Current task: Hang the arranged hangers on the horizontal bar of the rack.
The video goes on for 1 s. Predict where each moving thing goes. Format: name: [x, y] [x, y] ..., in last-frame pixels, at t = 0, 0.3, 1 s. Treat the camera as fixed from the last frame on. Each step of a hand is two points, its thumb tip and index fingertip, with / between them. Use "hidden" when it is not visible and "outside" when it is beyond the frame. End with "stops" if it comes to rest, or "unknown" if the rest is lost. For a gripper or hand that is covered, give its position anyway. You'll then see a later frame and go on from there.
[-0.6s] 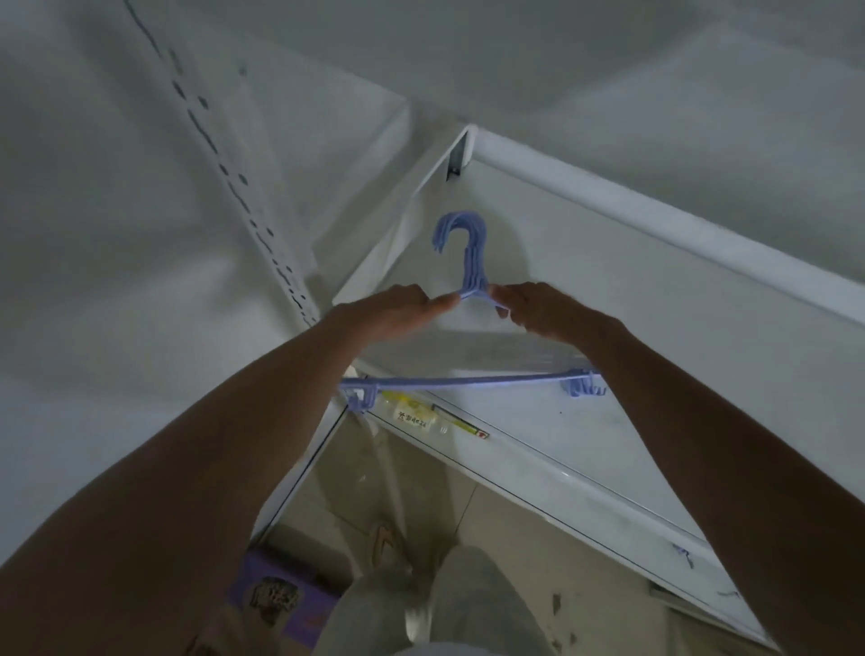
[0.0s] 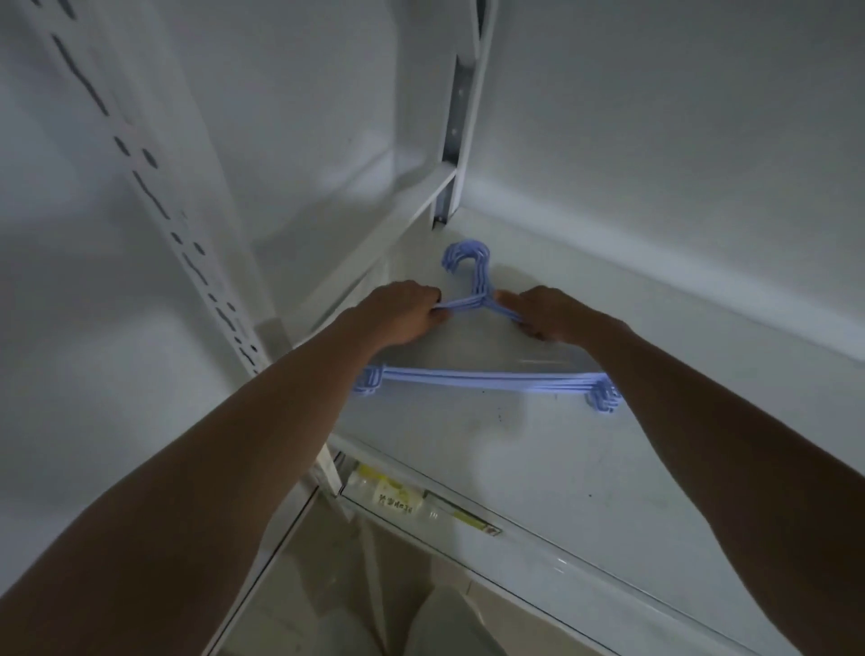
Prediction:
left hand: [448, 308]/[424, 313] [422, 304]/[413, 297] [439, 307]/[416, 276]
right hand: [500, 305]/[516, 322] [482, 278]/[513, 302] [535, 315]/[551, 284]

